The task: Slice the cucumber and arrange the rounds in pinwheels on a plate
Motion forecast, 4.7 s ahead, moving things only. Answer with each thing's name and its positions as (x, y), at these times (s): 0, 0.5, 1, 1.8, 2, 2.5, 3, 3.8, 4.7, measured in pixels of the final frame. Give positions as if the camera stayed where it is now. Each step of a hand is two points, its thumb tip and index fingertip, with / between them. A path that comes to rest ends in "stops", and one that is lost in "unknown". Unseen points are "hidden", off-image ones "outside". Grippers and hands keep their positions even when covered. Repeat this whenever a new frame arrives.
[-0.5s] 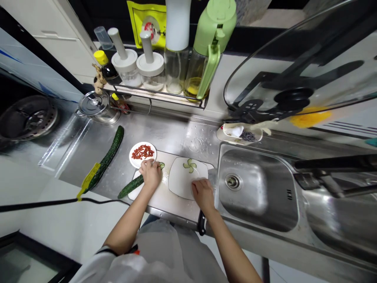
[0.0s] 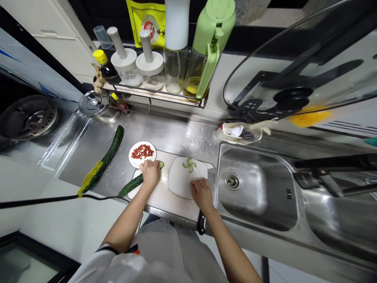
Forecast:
twisted cucumber slice: (161, 165) (162, 165) (184, 181) (196, 186) (197, 183) (199, 180) stops
left hand: (158, 165)/(160, 164) (161, 167)/(162, 166) (184, 180)/(183, 179) (195, 183)/(194, 181) (195, 183)/(193, 181) (195, 180)/(195, 179) stops
right hand: (193, 183)/(191, 185) (193, 183)/(190, 185) (188, 182)/(186, 179) (200, 186)/(199, 188) (202, 185)/(202, 187) (205, 179)/(205, 181) (207, 179)/(206, 178) (202, 191)/(203, 183) (202, 190)/(200, 182)

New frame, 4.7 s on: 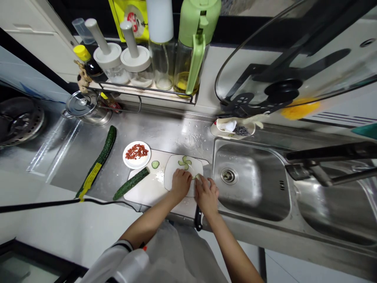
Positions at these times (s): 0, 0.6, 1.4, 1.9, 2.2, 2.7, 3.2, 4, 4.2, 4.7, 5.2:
twisted cucumber slice: hidden hidden hidden (156, 164) (161, 168) (186, 182) (188, 186) (195, 179) stops
left hand: (191, 176)/(191, 177) (191, 176)/(191, 177) (154, 167)/(154, 164) (154, 166)/(154, 165) (161, 171)/(162, 171) (185, 184)/(185, 183) (189, 179)/(189, 186) (193, 175)/(193, 175) (193, 173)/(195, 174) stops
right hand: (197, 187)/(196, 179) (196, 186)/(195, 179) (195, 190)/(193, 183) (194, 191)/(191, 185) (191, 189)/(188, 185) (189, 184)/(187, 182) (193, 189)/(190, 189) (200, 186)/(197, 185) (199, 184)/(196, 182) stops

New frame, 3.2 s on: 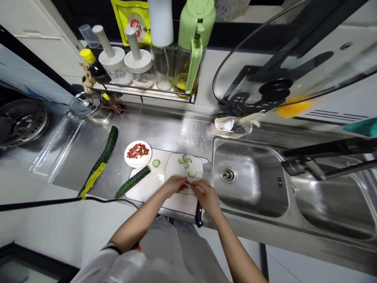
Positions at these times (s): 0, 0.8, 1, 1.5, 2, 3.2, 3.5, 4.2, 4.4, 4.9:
twisted cucumber slice: (188, 183) (195, 177) (195, 176) stops
left hand: (189, 176)/(190, 184) (193, 173)/(194, 173) (193, 171)/(195, 172) (194, 169)/(194, 171) (194, 169)/(194, 171) (159, 165)/(159, 161) (155, 166)/(154, 162) (155, 165)/(154, 162) (155, 165)/(155, 163) (155, 167)/(156, 164)
right hand: (194, 186)/(191, 186) (200, 183)/(197, 182) (199, 181)/(196, 180) (198, 180)/(197, 181) (198, 180)/(197, 181) (197, 183)/(196, 184) (194, 185)/(193, 186) (193, 188)/(191, 189) (191, 188)/(189, 189) (187, 187)/(184, 187)

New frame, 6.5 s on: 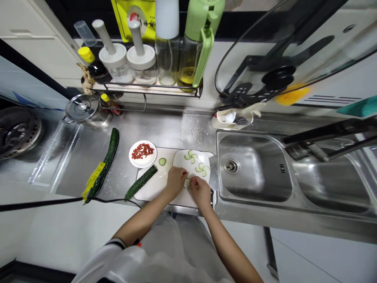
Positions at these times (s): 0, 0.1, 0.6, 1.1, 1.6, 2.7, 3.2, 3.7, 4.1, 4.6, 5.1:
left hand: (186, 174)/(187, 175) (187, 175)/(187, 175) (188, 175)/(188, 174) (188, 175)/(188, 175) (188, 176)/(188, 175) (163, 165)/(160, 162) (162, 164)/(160, 159) (162, 163)/(160, 161) (164, 166)/(164, 164) (162, 167)/(162, 166) (167, 168)/(169, 167)

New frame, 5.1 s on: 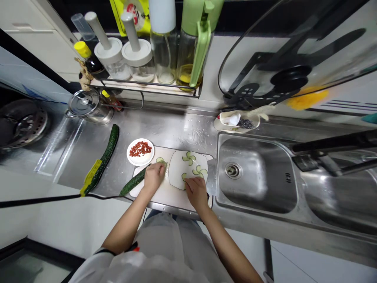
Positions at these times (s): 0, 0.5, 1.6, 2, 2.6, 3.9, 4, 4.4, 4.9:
twisted cucumber slice: (163, 166) (180, 177) (184, 182) (183, 182) (185, 181) (185, 182) stops
left hand: (163, 168)/(165, 167) (179, 179)/(179, 175) (184, 179)/(183, 172) (182, 180)/(179, 177) (179, 182)/(180, 181) (179, 181)/(181, 182) (174, 177)/(177, 177) (160, 166)/(159, 163) (161, 166)/(161, 163)
right hand: (188, 183)/(183, 180) (183, 177)/(182, 177) (187, 186)/(186, 188) (189, 183)/(187, 183) (191, 179)/(191, 180) (190, 179)/(190, 182) (190, 179)/(190, 182) (192, 182)/(191, 184) (194, 186)/(193, 187)

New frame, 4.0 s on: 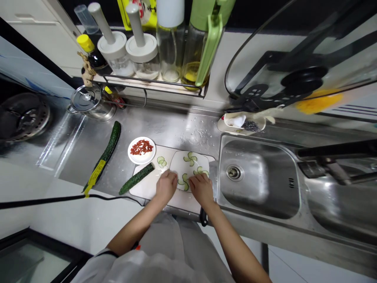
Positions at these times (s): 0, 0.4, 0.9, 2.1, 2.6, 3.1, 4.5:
twisted cucumber slice: (163, 163) (163, 163) (164, 163) (181, 178) (183, 176) (181, 170) (176, 167)
left hand: (175, 177)/(177, 177) (161, 165)/(160, 162) (161, 165)/(161, 163) (180, 175)/(179, 177) (182, 175)/(182, 170) (177, 170)/(175, 170) (170, 167)/(172, 165)
right hand: (191, 180)/(191, 182) (192, 183)/(191, 185) (195, 187)/(193, 188) (185, 179)/(185, 180) (186, 181)/(186, 181) (187, 172)/(188, 173) (184, 174)/(181, 168)

